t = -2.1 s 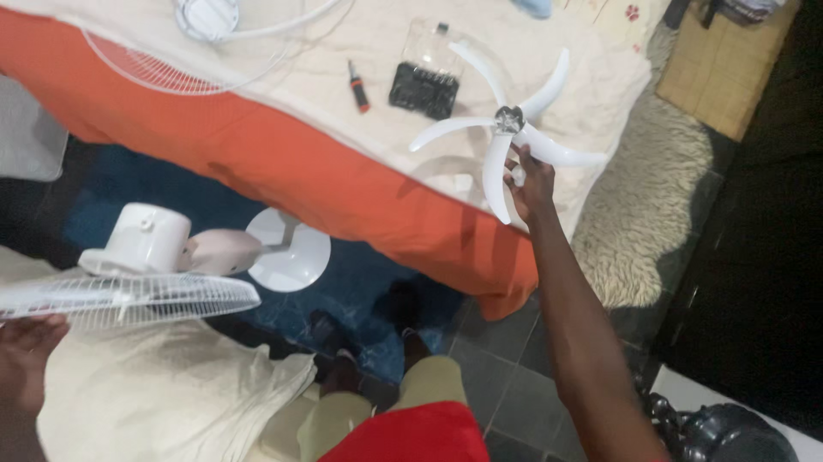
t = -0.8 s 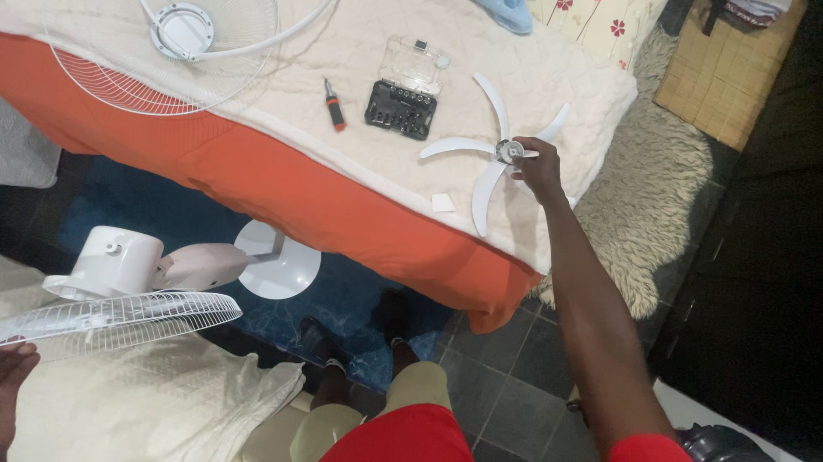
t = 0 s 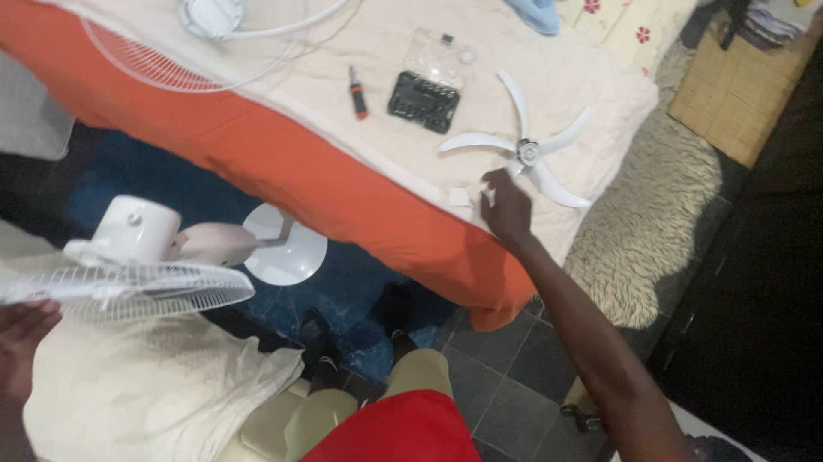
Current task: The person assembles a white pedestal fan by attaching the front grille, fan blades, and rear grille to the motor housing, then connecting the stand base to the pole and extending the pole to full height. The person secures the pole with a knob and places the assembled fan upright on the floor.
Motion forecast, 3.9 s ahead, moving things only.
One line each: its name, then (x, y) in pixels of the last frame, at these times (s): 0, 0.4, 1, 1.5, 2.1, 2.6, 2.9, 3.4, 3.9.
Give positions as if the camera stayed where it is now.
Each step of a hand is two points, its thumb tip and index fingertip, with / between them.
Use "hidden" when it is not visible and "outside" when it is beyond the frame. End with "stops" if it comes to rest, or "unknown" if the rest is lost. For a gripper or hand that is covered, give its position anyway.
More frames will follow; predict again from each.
white rear wire grille with open hub: (122, 290) (71, 360) (53, 386) (76, 357) (57, 362) (63, 361) (65, 357) (55, 358) (53, 369)
white notched plastic lock nut: hidden hidden (155, 328) (153, 318) (147, 322) (169, 319) (181, 312) (163, 322) (158, 345)
left hand: (1, 311)/(36, 300) outside outside/(45, 336) (6, 306)/(54, 300) outside/(47, 300) (8, 307)/(58, 302) (5, 303)/(55, 298) outside/(48, 300) outside/(45, 311)
right hand: (484, 196)/(487, 181) (328, 328)/(325, 304) (164, 363)/(170, 345) (153, 299)/(157, 304) (153, 311)/(151, 313) (167, 309)/(173, 309) (182, 299)/(182, 304) (154, 294)/(158, 306) (135, 318)/(154, 324)

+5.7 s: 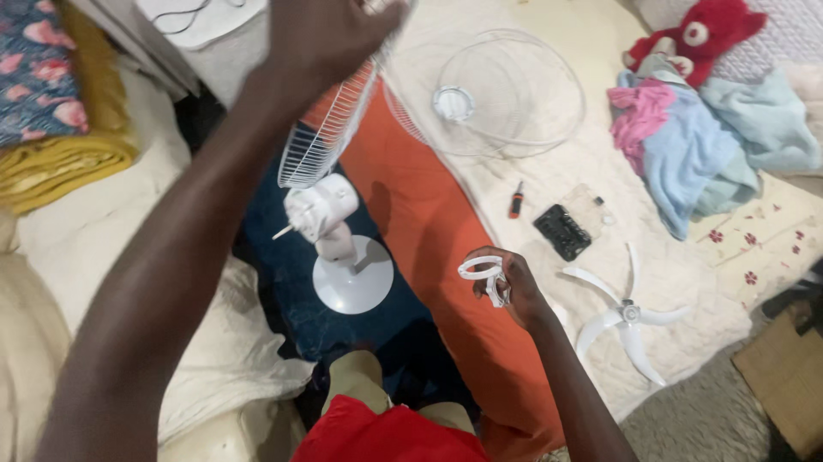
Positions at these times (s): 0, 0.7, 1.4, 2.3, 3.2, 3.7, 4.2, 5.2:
white rear wire grille with open hub: (337, 96) (557, 35) outside (549, 13) stops
large thin white grille rim hoop: (508, 92) (508, 92) (508, 92) (527, 46) outside outside outside outside
small white plastic washer ring: (478, 267) (586, 201) (576, 97) (575, 103) (601, 125) (577, 131) (565, 138) (582, 130)
white notched plastic lock nut: (496, 290) (596, 214) (592, 96) (581, 111) (608, 131) (586, 134) (575, 136) (582, 159)
left hand: (392, 10)/outside (551, 101)/(572, 97) (558, 55)/(573, 49) (497, 132)/(490, 126) outside (400, 37)/(401, 38) (483, 66)/(485, 46) (490, 201)/(492, 187)
right hand: (514, 254)/(470, 262) (620, 199)/(574, 202) (598, 90)/(569, 106) (586, 105)/(575, 113) (615, 126)/(599, 135) (588, 130)/(577, 138) (571, 141)/(565, 140) (579, 175)/(590, 175)

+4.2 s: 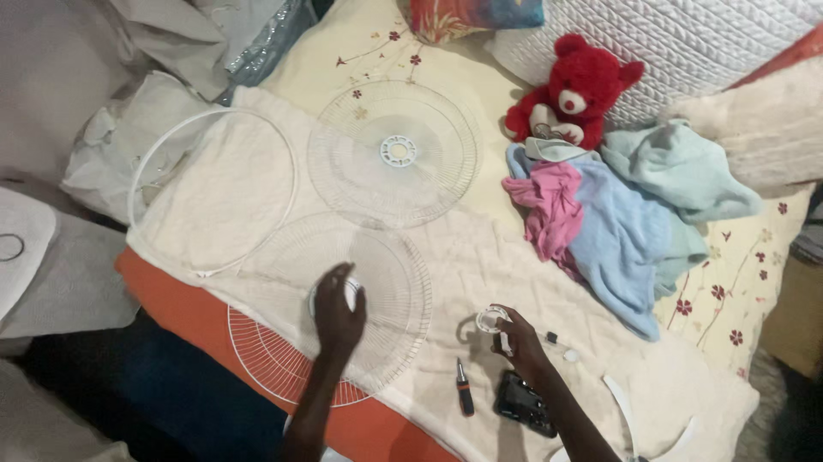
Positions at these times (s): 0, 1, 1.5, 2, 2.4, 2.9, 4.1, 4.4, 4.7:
white pedestal fan stand with motor: outside outside outside outside outside (322, 450) outside outside (334, 461)
small white plastic washer ring: (490, 318) (503, 299) stops
white notched plastic lock nut: (503, 339) (516, 305) (536, 306) stops
left hand: (360, 289)/(351, 266) (440, 432)/(436, 410) outside/(450, 422) outside outside outside outside outside outside
right hand: (499, 320)/(490, 309) (520, 314)/(530, 299) (494, 430)/(489, 396) outside outside outside outside outside outside

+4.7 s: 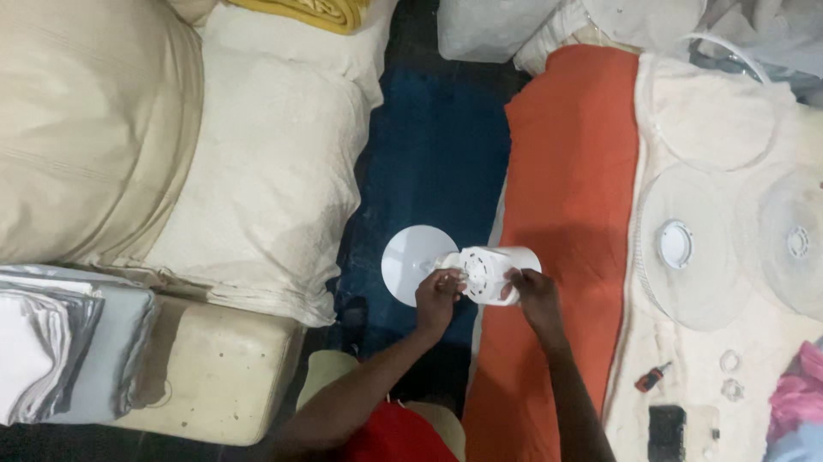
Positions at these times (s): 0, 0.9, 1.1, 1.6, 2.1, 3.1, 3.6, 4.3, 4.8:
white pedestal fan stand with motor: (458, 268) (463, 267) (465, 265) (473, 267) (478, 271) (470, 263) (456, 253) (457, 259) (462, 276)
left hand: (453, 272)/(458, 271) (485, 269)/(461, 256) (485, 261)/(473, 256) (497, 255)/(492, 263) (516, 299)/(479, 250) (505, 284)/(471, 248) (485, 258)/(470, 250) (430, 273)/(427, 281) (425, 293)/(428, 304)
right hand: (512, 269)/(504, 280) (492, 307)/(506, 242) (488, 293)/(511, 246) (482, 300)/(509, 256) (521, 312)/(539, 291) (481, 287)/(502, 248) (467, 279)/(490, 237) (466, 282)/(486, 235) (529, 252)/(509, 250)

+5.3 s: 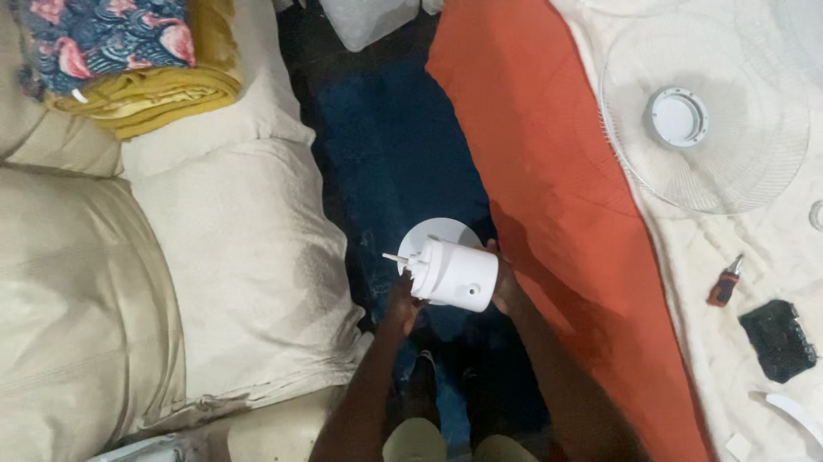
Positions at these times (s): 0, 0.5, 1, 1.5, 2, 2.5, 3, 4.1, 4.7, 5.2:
white pedestal fan stand with motor: (447, 273) (446, 278) (459, 299) (473, 309) (469, 300) (500, 319) (506, 396) (485, 382) (488, 391) (491, 403)
small white pole locking knob: hidden hidden hidden hidden (455, 259) (455, 259) (455, 259) (492, 308) (496, 311) (502, 329)
left hand: (414, 274)/(418, 267) (427, 293)/(427, 273) (410, 269)/(418, 278) (458, 272)/(468, 284) (450, 277)/(450, 270) (497, 335)/(490, 305) (439, 309)/(465, 330) (387, 294)/(421, 312) (380, 310)/(417, 325) (390, 310)/(424, 334)
right hand: (493, 247)/(472, 252) (462, 251)/(448, 256) (464, 304)/(467, 303) (494, 340)/(492, 312) (521, 375)/(520, 310) (509, 364)/(504, 295) (540, 432)/(530, 378) (490, 363)/(494, 358) (484, 363)/(513, 369) (495, 397)/(509, 393)

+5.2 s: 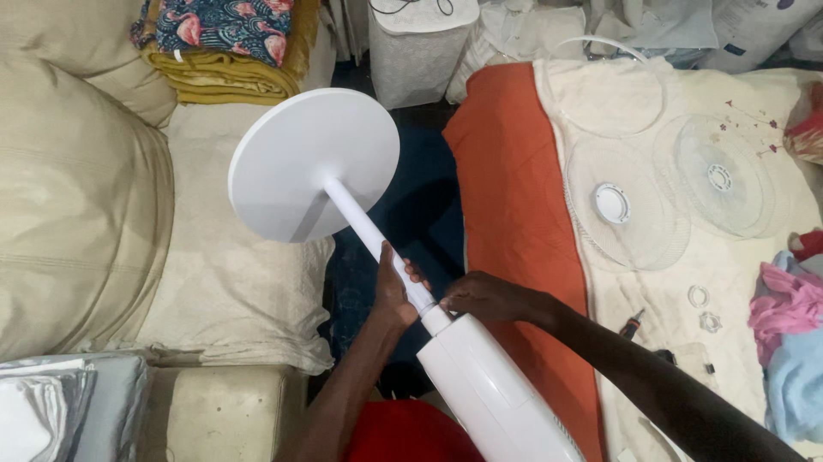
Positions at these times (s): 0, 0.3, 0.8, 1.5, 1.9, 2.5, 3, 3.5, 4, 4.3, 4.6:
small white pole locking knob: (451, 308) (454, 310) (463, 308) (469, 318) (479, 318) (477, 323) (464, 309) (457, 316) (461, 311) (467, 318) (457, 313)
left hand: (383, 241)/(401, 265) (381, 240)/(402, 263) (386, 238)/(408, 260) (392, 242)/(411, 264) (400, 242)/(418, 267) (400, 242)/(418, 266) (391, 236)/(409, 259) (386, 241)/(406, 262) (391, 242)/(412, 263) (392, 237)/(410, 260) (379, 241)/(401, 263)
right hand: (444, 304)/(452, 316) (444, 300)/(460, 317) (447, 299)/(468, 315) (454, 315)/(487, 325) (468, 327)/(473, 325) (450, 317)/(477, 329) (456, 320)/(456, 306) (445, 307)/(468, 321) (447, 321)/(459, 329) (440, 315)/(482, 315) (445, 320)/(472, 324)

